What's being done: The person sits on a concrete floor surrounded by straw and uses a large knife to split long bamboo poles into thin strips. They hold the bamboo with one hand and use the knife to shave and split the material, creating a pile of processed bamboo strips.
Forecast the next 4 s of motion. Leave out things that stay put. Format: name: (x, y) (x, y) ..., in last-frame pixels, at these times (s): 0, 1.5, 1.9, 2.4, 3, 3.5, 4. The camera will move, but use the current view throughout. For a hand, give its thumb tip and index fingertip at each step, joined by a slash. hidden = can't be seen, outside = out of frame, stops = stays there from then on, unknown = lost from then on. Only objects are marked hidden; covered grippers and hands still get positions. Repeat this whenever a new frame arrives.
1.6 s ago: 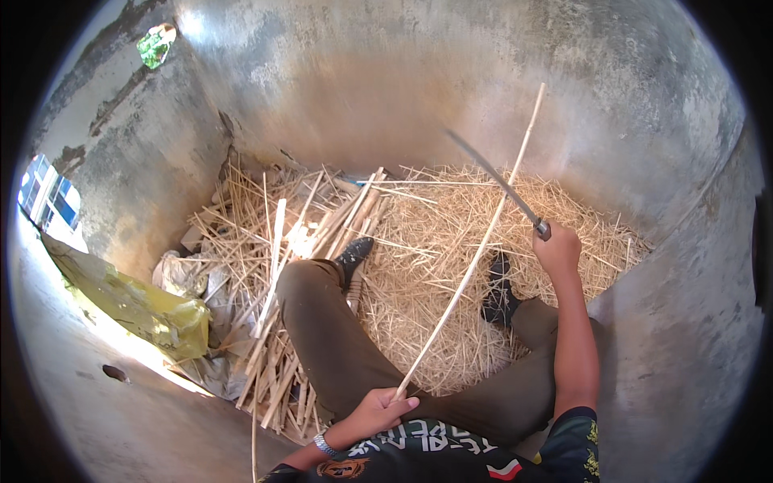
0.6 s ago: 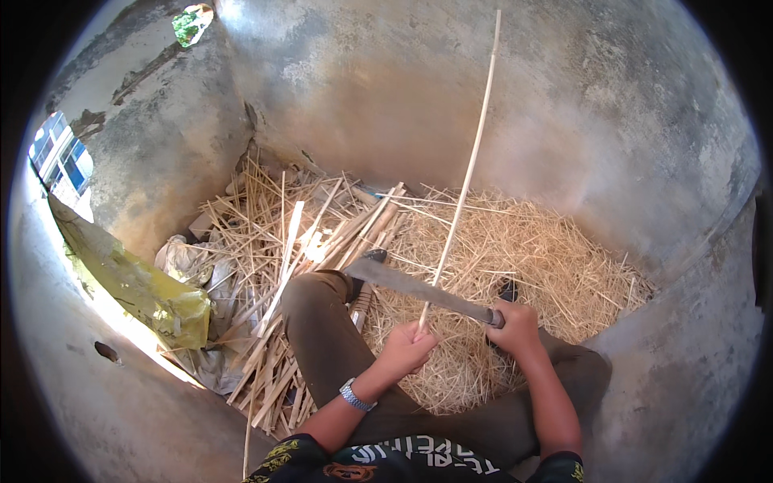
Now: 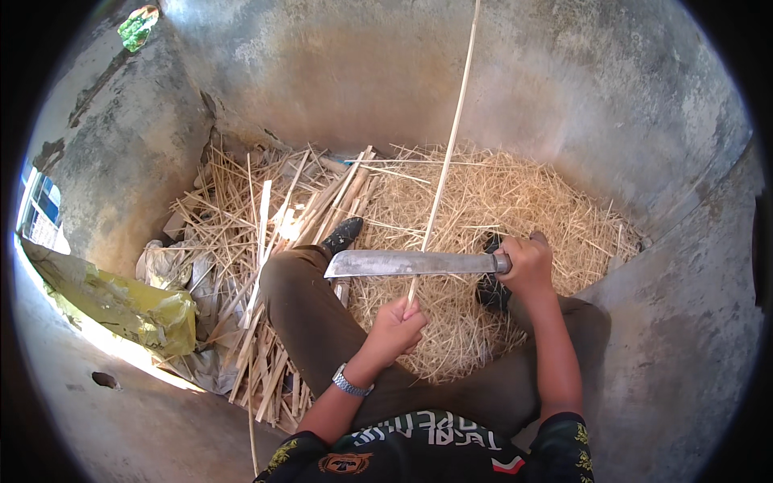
large machete knife: (432, 262) (437, 225) (437, 204) (413, 228) (484, 167) (500, 159) (561, 108)
long thin bamboo strip: (442, 184) (444, 196) (424, 198) (411, 182) (493, 209) (518, 228) (503, 217)
left hand: (428, 318)/(409, 317) (414, 308)/(411, 333) (406, 305)/(405, 329) (420, 312)/(402, 324) (444, 350)/(422, 355) (415, 396)/(388, 399) (391, 404)/(374, 416)
right hand: (500, 249)/(510, 257) (507, 226)/(512, 224) (501, 220)/(507, 219) (481, 236)/(487, 232) (531, 201)/(536, 204) (561, 191)/(567, 191) (570, 172)/(572, 180)

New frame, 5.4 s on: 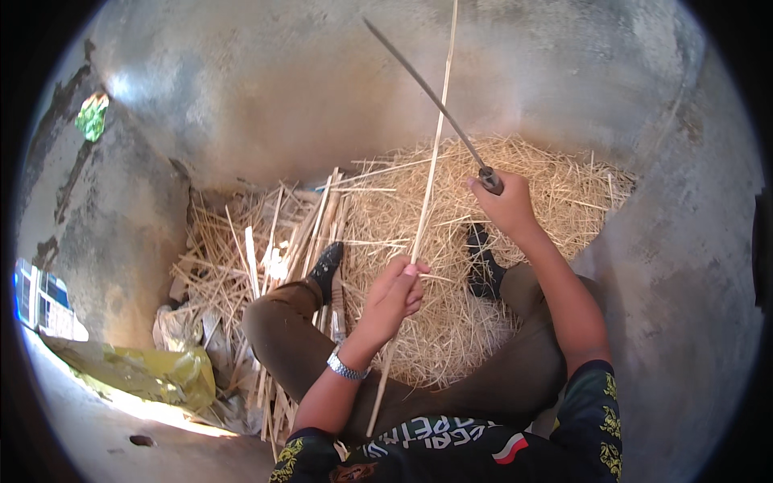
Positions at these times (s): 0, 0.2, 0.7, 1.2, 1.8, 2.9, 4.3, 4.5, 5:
large machete knife: (444, 112) (401, 185) (420, 190) (428, 225) (450, 179) (461, 184) (457, 178) (523, 117) (496, 161)
long thin bamboo strip: (424, 215) (405, 236) (405, 249) (414, 264) (422, 253) (411, 253) (442, 249) (447, 256) (432, 269)
left hand: (410, 262)/(425, 274) (402, 272)/(413, 285) (406, 273)/(412, 284) (413, 269)/(416, 280) (414, 272)/(414, 296) (409, 260)/(399, 285) (422, 298)/(411, 325) (427, 299)/(414, 327) (424, 293)/(416, 320)
right hand: (471, 181)/(482, 196) (455, 212)/(466, 214) (475, 214)/(484, 213) (489, 236)/(493, 229) (490, 207)/(497, 207) (493, 204)/(501, 208) (522, 181)/(530, 185) (550, 170)/(555, 175) (526, 189)/(530, 187)

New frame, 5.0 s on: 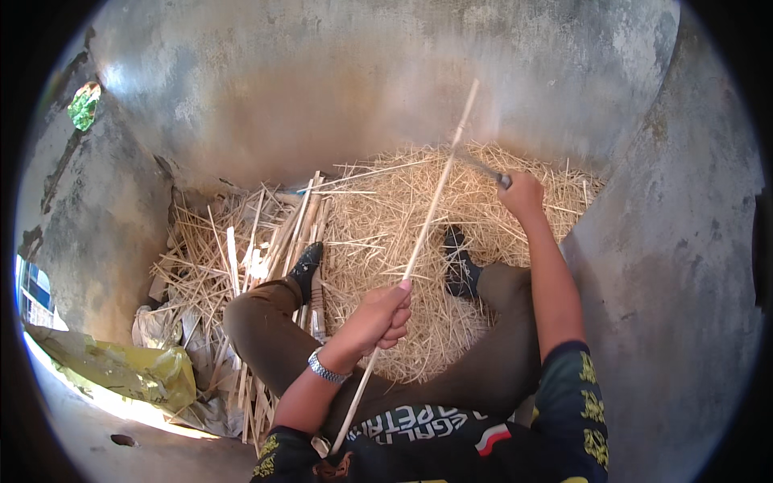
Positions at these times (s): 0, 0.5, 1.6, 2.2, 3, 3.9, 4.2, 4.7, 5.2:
large machete knife: (473, 163) (435, 178) (472, 149) (495, 144) (563, 159) (488, 148) (487, 154) (555, 128) (494, 114)
long thin bamboo strip: (413, 258) (398, 253) (438, 231) (457, 231) (454, 215) (449, 223) (445, 227) (466, 249) (445, 250)
left hand: (405, 282)/(398, 308) (397, 277)/(392, 301) (418, 299)/(409, 326) (422, 309)/(410, 334) (402, 312)/(385, 340) (410, 312)/(396, 337) (407, 310)/(393, 334) (374, 392)/(369, 412) (372, 394)/(366, 417)
right hand: (502, 189)/(505, 188) (490, 186)/(494, 187) (522, 164)/(527, 165) (526, 164)/(532, 170) (551, 164)/(554, 172) (545, 160)/(550, 163) (544, 161)/(549, 164) (547, 172)/(549, 181) (522, 166)/(528, 174)

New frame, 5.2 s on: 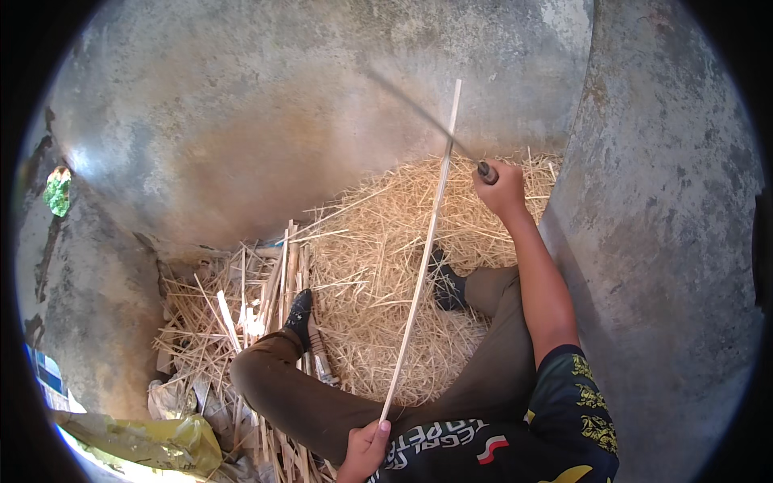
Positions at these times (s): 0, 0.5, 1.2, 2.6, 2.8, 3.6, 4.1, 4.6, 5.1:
large machete knife: (440, 128) (422, 142) (474, 130) (414, 179) (445, 163) (388, 219) (350, 296) (358, 253) (384, 218)
long thin bamboo strip: (423, 272) (411, 283) (433, 271) (407, 299) (403, 303) (364, 289) (363, 298) (362, 291) (373, 294)
left hand: (384, 422)/(384, 444) (378, 430)/(384, 451) (385, 433)/(382, 459) (393, 435)/(390, 452) (395, 433)/(391, 451) (357, 330)/(364, 338) (356, 327)/(366, 348) (358, 327)/(367, 347) (367, 329)/(373, 350)
right hand: (478, 171)/(487, 177) (470, 176)/(476, 177) (489, 178)/(494, 184) (464, 196)/(468, 195) (477, 198)/(481, 198) (407, 272)/(420, 279) (404, 292)/(412, 292) (415, 275)/(424, 274) (429, 256)/(436, 260)

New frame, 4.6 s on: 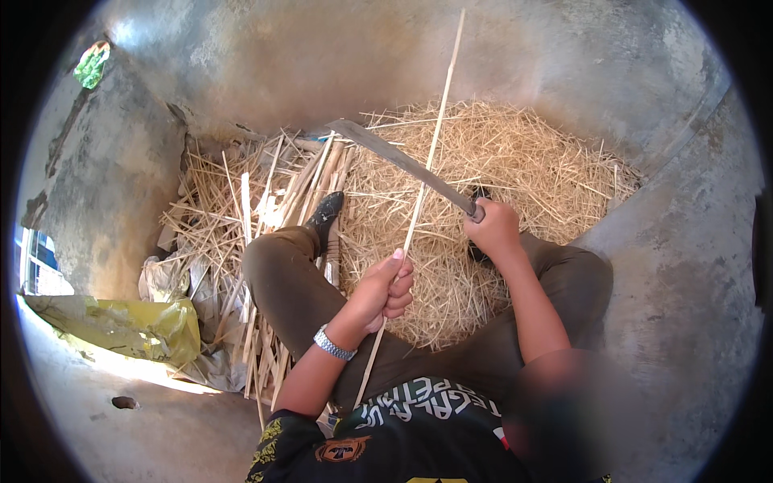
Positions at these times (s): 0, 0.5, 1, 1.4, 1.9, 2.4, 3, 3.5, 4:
large machete knife: (417, 170) (456, 144) (487, 112) (515, 100) (501, 115) (528, 90) (406, 177) (434, 151) (397, 191)
long thin bamboo strip: (417, 211) (427, 219) (439, 211) (442, 223) (434, 232) (414, 204) (391, 216) (405, 229) (391, 220)
left hand: (399, 249)/(401, 274) (407, 254)/(406, 280) (415, 258)/(415, 284) (414, 270)/(411, 297) (409, 272)/(406, 300) (391, 255)/(404, 274) (382, 248)/(388, 263) (392, 255)/(388, 283) (381, 251)/(380, 281)
right hand: (469, 214)/(478, 217) (489, 200)/(494, 207) (520, 162)/(525, 171) (534, 153)/(537, 160) (534, 160)/(538, 166) (520, 152)/(525, 165) (469, 199)/(474, 201) (475, 190)/(479, 195) (465, 201)/(468, 202)

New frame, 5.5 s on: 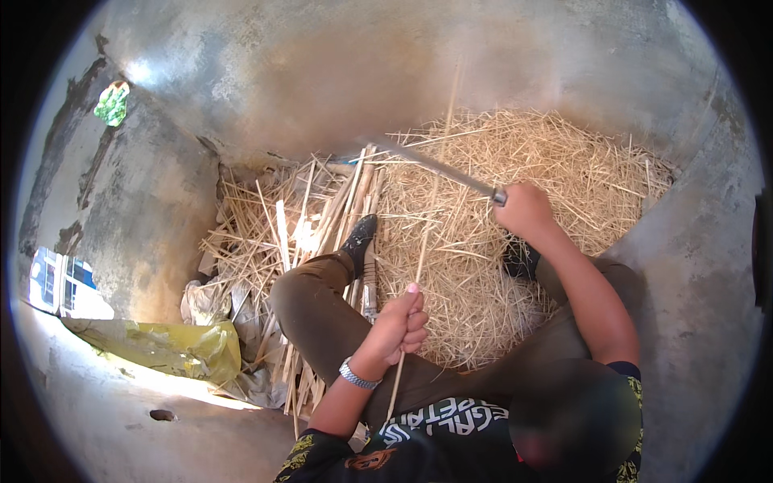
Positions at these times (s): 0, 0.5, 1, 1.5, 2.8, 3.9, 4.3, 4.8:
large machete knife: (447, 171) (436, 172) (447, 164) (471, 155) (579, 157) (474, 149) (549, 119) (519, 106)
long thin bamboo strip: (424, 245) (409, 233) (412, 225) (423, 228) (438, 213) (425, 224) (461, 239) (394, 184)
left hand: (412, 282)/(411, 310) (402, 281)/(401, 311) (399, 285)/(398, 315) (407, 289)/(404, 320) (401, 295)/(395, 321) (388, 338)/(384, 364) (405, 347)/(401, 373) (390, 268)/(413, 266)
right hand: (498, 205)/(506, 211) (501, 202)/(505, 205) (510, 190)/(516, 194) (514, 186)/(518, 191) (564, 165)/(567, 168) (534, 167)/(541, 171) (547, 167)/(551, 174) (523, 186)/(528, 194)

